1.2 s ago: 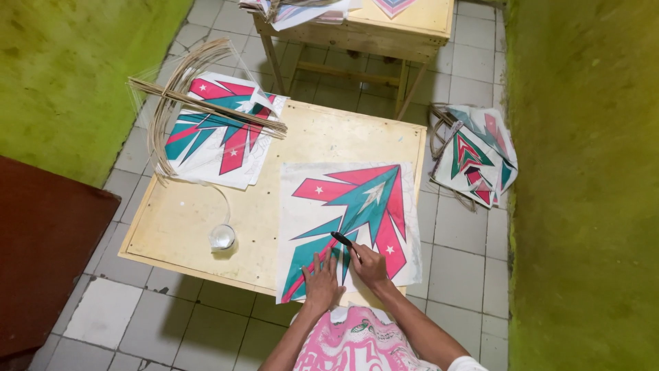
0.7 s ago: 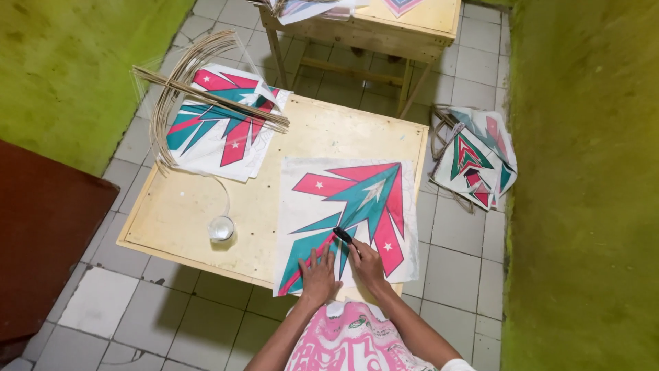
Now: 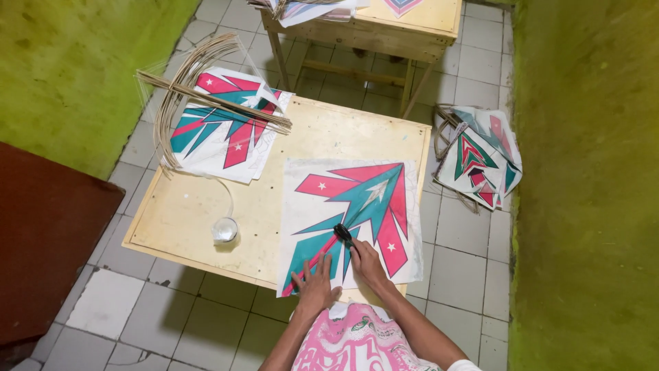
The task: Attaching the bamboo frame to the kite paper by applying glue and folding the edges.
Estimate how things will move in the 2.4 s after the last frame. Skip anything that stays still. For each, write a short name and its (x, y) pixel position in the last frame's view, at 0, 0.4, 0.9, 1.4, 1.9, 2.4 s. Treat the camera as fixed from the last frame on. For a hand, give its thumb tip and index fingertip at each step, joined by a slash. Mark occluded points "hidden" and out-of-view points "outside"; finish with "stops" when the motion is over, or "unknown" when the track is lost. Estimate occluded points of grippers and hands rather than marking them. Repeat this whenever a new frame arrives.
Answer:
left hand: (341, 287)/(328, 255) (341, 287)/(331, 258) (341, 280)/(329, 270) stops
right hand: (353, 248)/(350, 238) (353, 253)/(356, 254) (352, 257)/(351, 250) (351, 258)/(350, 256) (354, 254)/(352, 246) (357, 247)/(359, 252)

